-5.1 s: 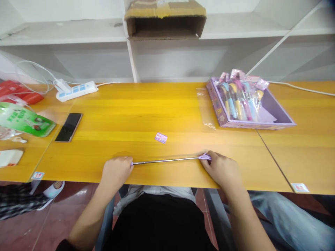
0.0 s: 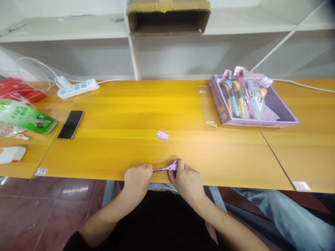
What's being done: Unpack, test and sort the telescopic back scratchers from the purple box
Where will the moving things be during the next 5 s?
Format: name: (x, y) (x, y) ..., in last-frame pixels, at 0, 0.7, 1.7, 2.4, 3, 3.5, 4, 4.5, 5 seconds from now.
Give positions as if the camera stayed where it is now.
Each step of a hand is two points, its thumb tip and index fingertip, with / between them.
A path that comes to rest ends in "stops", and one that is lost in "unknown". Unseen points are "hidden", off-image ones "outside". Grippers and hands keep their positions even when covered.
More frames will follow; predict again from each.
purple telescopic back scratcher: (157, 169) (158, 124) (158, 120) (188, 115) (167, 131) (165, 134) (166, 132) (151, 123) (149, 121)
clear plastic sleeve: (207, 108) (207, 108) (146, 118) (150, 125) (130, 112) (137, 116) (142, 119) (128, 110) (129, 111)
left hand: (144, 170)/(146, 172) (151, 133)/(152, 136) (161, 140)/(161, 136) (157, 134)/(157, 137) (137, 114)/(137, 119) (145, 120)/(144, 123) (146, 121)/(145, 123) (134, 113)/(132, 115) (133, 112)/(132, 114)
right hand: (173, 165)/(177, 165) (193, 117)/(198, 110) (162, 135)/(162, 133) (186, 112)/(182, 118) (166, 133)/(174, 140) (163, 135)/(171, 143) (165, 134)/(172, 142) (165, 134)/(161, 136) (169, 133)/(165, 128)

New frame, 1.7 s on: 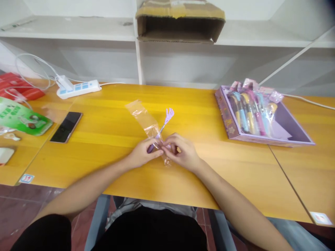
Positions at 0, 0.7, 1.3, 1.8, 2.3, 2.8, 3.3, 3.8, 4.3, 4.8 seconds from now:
purple telescopic back scratcher: (161, 130) (195, 128) (171, 143) (169, 146) (170, 143) (153, 132) (152, 130) (146, 134) (144, 129) (145, 130)
clear plastic sleeve: (148, 128) (153, 137) (131, 121) (139, 125) (144, 129) (129, 118) (131, 119) (139, 126) (141, 126) (143, 128)
left hand: (163, 152)/(163, 147) (160, 147)/(159, 149) (139, 122)/(138, 126) (148, 130)/(146, 131) (149, 130)/(147, 131) (136, 121)/(134, 122) (134, 119)/(134, 121) (158, 142)/(158, 141) (157, 141)/(155, 142) (158, 143)/(158, 142)
right hand: (165, 147)/(165, 145) (194, 124)/(189, 130) (170, 145)/(177, 153) (166, 147)/(174, 156) (168, 146)/(175, 155) (169, 146)/(163, 147) (173, 146)/(168, 139) (165, 156)/(168, 147) (168, 146)/(163, 145) (166, 154)/(163, 153)

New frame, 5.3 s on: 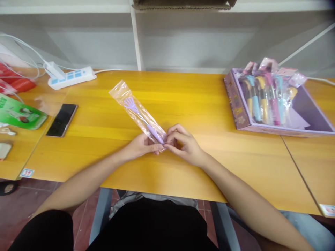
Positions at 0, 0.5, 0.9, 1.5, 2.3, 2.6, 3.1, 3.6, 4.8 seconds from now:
purple telescopic back scratcher: (146, 123) (148, 126) (151, 126) (153, 160) (157, 194) stops
clear plastic sleeve: (139, 115) (142, 116) (147, 118) (154, 155) (159, 184) stops
small purple label card: hidden hidden hidden (166, 139) (171, 134) (176, 135) (166, 138) (166, 141) (165, 144)
left hand: (164, 147)/(163, 142) (165, 150)/(163, 146) (163, 147)/(164, 142) (146, 121)/(145, 126) (164, 144)/(157, 153) (162, 143)/(159, 149) (160, 145)/(163, 147) (159, 140)/(160, 150) (163, 145)/(164, 149)
right hand: (165, 146)/(168, 146) (165, 144)/(165, 138) (167, 144)/(168, 145) (167, 144)/(169, 138) (172, 136)/(176, 135) (181, 136)/(182, 135) (171, 141)/(174, 139) (172, 142)/(172, 141) (172, 140)/(168, 138)

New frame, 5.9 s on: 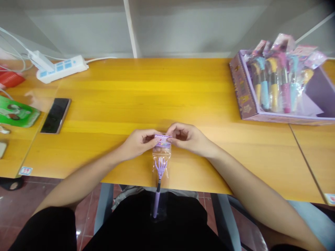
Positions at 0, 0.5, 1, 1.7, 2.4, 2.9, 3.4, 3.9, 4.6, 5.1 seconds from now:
purple telescopic back scratcher: (158, 188) (158, 188) (158, 188) (159, 188) (159, 188) (159, 188) (160, 187) (160, 188) (163, 193) outside
clear plastic sleeve: (160, 179) (160, 180) (161, 180) (162, 182) (162, 183) (162, 183) (162, 183) (162, 183) (164, 187) outside
small purple label card: (163, 141) (163, 146) (163, 147) (164, 150) (163, 150) (164, 150) (164, 149) (164, 151) (163, 156) hidden
left hand: (162, 139)/(164, 141) (162, 140)/(165, 142) (163, 145)/(165, 141) (164, 157)/(163, 145) (163, 151)/(162, 145) (164, 154)/(163, 146) (164, 154)/(163, 145) (163, 155)/(162, 147) (160, 157)/(158, 148) (155, 148)/(151, 143)
right hand: (167, 141)/(168, 138) (166, 140)/(169, 139) (167, 142)/(169, 140) (171, 150)/(170, 149) (168, 149)/(169, 145) (166, 153)/(169, 154) (165, 152)/(168, 155) (167, 156)/(170, 157) (154, 199)/(157, 191) outside

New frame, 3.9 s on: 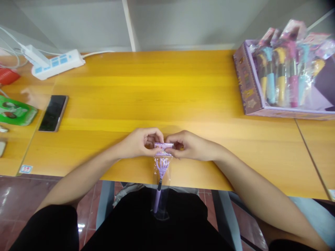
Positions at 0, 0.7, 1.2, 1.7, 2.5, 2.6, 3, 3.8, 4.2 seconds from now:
purple telescopic back scratcher: (160, 185) (163, 190) outside (308, 84) hidden hidden hidden hidden hidden
clear plastic sleeve: (162, 181) (164, 184) outside (311, 77) hidden hidden hidden hidden hidden
bunch of packaged back scratchers: (289, 68) (289, 68) (289, 68) (289, 68) (289, 68) (289, 68) (289, 68) (277, 67) (280, 56)
left hand: (163, 153)/(162, 144) (159, 155)/(158, 146) (155, 145)/(151, 141) (153, 148)/(151, 144) (152, 146)/(151, 142) (153, 146)/(151, 141) (153, 146)/(150, 142) (155, 147)/(150, 144) (153, 148)/(151, 145)
right hand: (167, 153)/(171, 154) (154, 197)/(157, 189) outside (302, 64)/(319, 69) (194, 111)/(189, 113) (198, 110)/(192, 112) (210, 105)/(203, 107) (258, 88)/(301, 73) (244, 94)/(291, 71)

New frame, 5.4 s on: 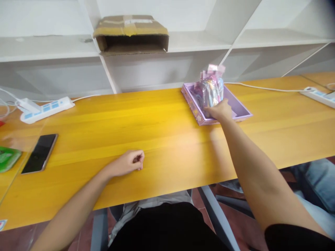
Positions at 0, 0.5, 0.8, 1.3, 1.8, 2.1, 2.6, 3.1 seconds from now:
bunch of packaged back scratchers: (211, 89) (231, 78) (260, 61) (163, 89) (101, 118) (103, 126) stops
packaged yellow back scratcher: hidden (199, 95) (195, 101) (184, 108) (163, 122) stops
packaged pink back scratchers: hidden hidden (197, 101) (197, 101) (197, 101) (197, 101) (200, 97) (202, 96)
left hand: (141, 165)/(139, 164) (140, 164)/(139, 164) (141, 164)/(139, 163) (131, 142)/(137, 134) (103, 126)/(103, 127) (106, 129)/(88, 117) (128, 144)/(135, 137) (134, 150)/(140, 137)
right hand: (201, 109)/(220, 102) (213, 102)/(229, 94) (227, 89)/(248, 72) (158, 118)/(164, 110) (101, 137)/(114, 120) (141, 117)/(149, 116) unknown

